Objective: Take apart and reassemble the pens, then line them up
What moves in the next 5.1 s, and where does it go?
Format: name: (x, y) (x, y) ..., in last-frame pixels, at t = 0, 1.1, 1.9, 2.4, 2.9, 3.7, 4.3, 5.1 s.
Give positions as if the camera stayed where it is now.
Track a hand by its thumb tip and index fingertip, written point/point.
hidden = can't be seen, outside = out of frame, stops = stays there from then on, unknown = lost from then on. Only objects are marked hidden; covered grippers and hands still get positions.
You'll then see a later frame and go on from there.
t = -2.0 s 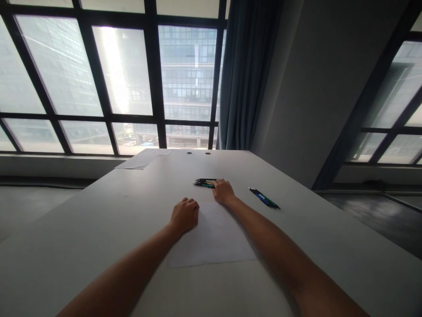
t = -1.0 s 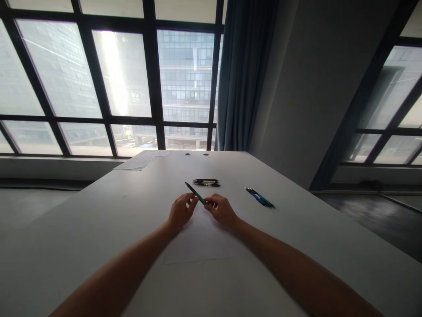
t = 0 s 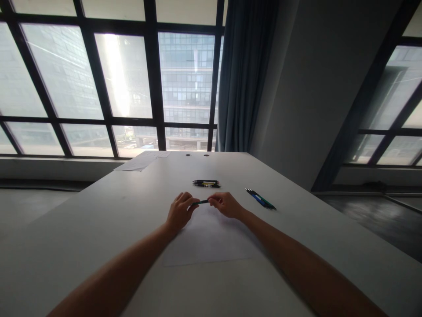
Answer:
right hand: (209, 200)/(207, 201) (212, 198)/(210, 204) (208, 197)/(215, 210) (207, 201)/(211, 210) (207, 201)/(208, 202) (209, 199)/(211, 206) (208, 202)/(209, 201) (219, 197)/(216, 196)

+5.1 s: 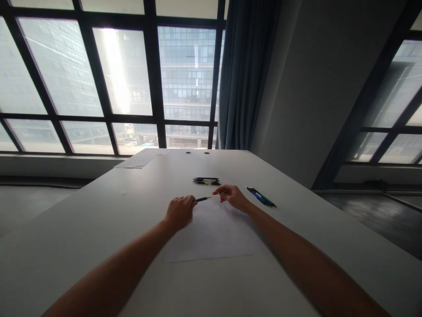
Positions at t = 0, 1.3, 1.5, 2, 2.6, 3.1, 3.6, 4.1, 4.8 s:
green pen: (196, 201) (196, 203) (197, 205) (196, 200) (183, 204) stops
small silver pen tip cone: (214, 194) (230, 193) stops
thin ink refill: (209, 197) (210, 199) (210, 203) (207, 203) (203, 203) (203, 200) hidden hidden hidden
left hand: (196, 202)/(193, 204) (196, 205)/(195, 205) (196, 208)/(196, 209) (191, 206)/(202, 199) (200, 205)/(198, 205) stops
right hand: (219, 195)/(216, 193) (233, 194)/(228, 189) (236, 193)/(229, 184) (208, 200)/(207, 200) (207, 205)/(205, 205) (211, 201)/(209, 201) (205, 206)/(203, 205) (206, 204)/(205, 205) (213, 199)/(212, 200)

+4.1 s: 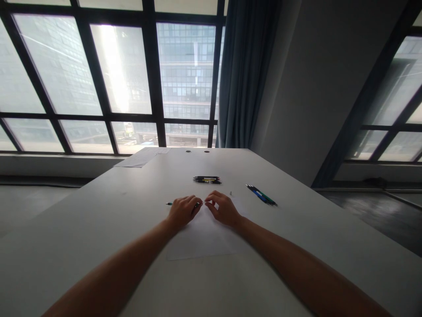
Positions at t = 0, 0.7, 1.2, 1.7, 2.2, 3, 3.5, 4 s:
green pen: (184, 203) (182, 204) (182, 204) (181, 199) (177, 200) (172, 200) (173, 198) (177, 197)
thin ink refill: hidden hidden hidden hidden (206, 198) (205, 197) (215, 194) (219, 197)
small pen spring: (206, 203) (209, 197) (226, 195) hidden hidden hidden hidden hidden
left hand: (201, 204)/(200, 205) (200, 204)/(199, 203) (199, 205)/(198, 203) (199, 204)/(200, 204) (198, 200)/(195, 202) (195, 196)/(191, 202) (193, 199)/(193, 194) (189, 205)/(196, 199)
right hand: (207, 203)/(206, 203) (214, 198)/(213, 198) (229, 196)/(229, 196) (204, 205)/(203, 205) (217, 196)/(215, 198) (214, 197)/(213, 200) (220, 197)/(221, 200) (223, 198)/(223, 196)

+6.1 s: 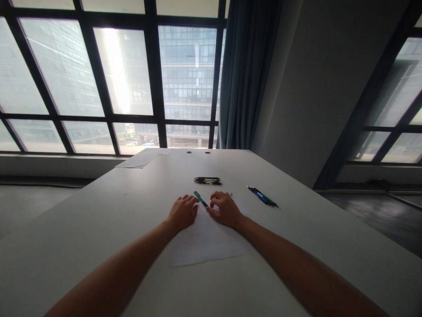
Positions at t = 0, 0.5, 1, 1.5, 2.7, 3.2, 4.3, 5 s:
green pen: (201, 200) (200, 205) (199, 206) (187, 200) (195, 200) (195, 202) (198, 204) (198, 205)
thin ink refill: hidden (220, 198) (217, 199) (213, 195) (206, 198) (206, 200) hidden hidden
small pen spring: hidden hidden hidden hidden (227, 197) (213, 198) (207, 202) hidden
right hand: (208, 208)/(212, 209) (231, 185)/(230, 190) (222, 198)/(222, 201) (219, 195)/(217, 198) (228, 196)/(227, 197) (216, 196)/(214, 199) (210, 201)/(207, 204) (210, 203)/(207, 196)

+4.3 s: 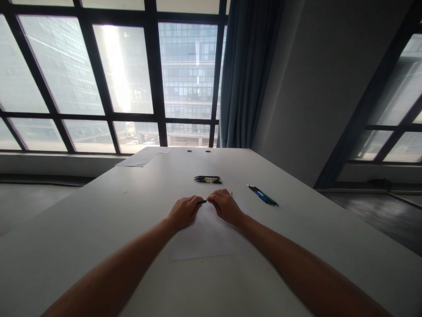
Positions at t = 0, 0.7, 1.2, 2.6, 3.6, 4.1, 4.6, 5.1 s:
green pen: (198, 203) (198, 203) (198, 200) (199, 202) (199, 203) (200, 203) (200, 193) (209, 196)
small silver pen tip cone: (232, 193) (232, 193) (232, 193) (208, 200) (208, 201) hidden hidden hidden
right hand: (209, 200)/(207, 202) (210, 201)/(207, 195) (232, 193)/(229, 195) (208, 200)/(207, 202) (207, 202)/(210, 205) (208, 201)/(210, 207) (213, 192)/(213, 187) (207, 200)/(207, 187)

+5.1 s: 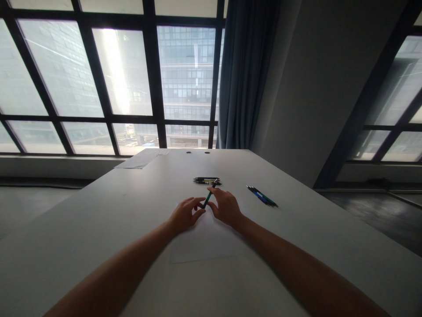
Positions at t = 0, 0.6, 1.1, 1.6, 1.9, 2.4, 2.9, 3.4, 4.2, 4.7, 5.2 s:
green pen: (208, 197) (215, 201) (220, 202) (224, 205) (224, 202) (224, 201) (222, 201) (216, 196) (205, 202) (206, 202) (204, 197)
left hand: (204, 210)/(206, 200) (195, 201)/(196, 204) (197, 204)/(197, 208) (197, 204)/(197, 207) (197, 204)/(197, 208) (197, 204)/(198, 208) (197, 204)/(197, 208) (198, 205)/(198, 208) (202, 205)/(204, 201) (201, 204)/(202, 201) (195, 198)/(197, 191)
right hand: (207, 202)/(206, 188) (206, 208)/(209, 204) (205, 212)/(216, 210) (206, 216)/(218, 211) (206, 212)/(219, 209) (206, 210)/(218, 208) (206, 211)/(217, 208) (208, 201)/(213, 196) (206, 205)/(207, 203) (209, 203)/(211, 203) (215, 194)/(215, 201)

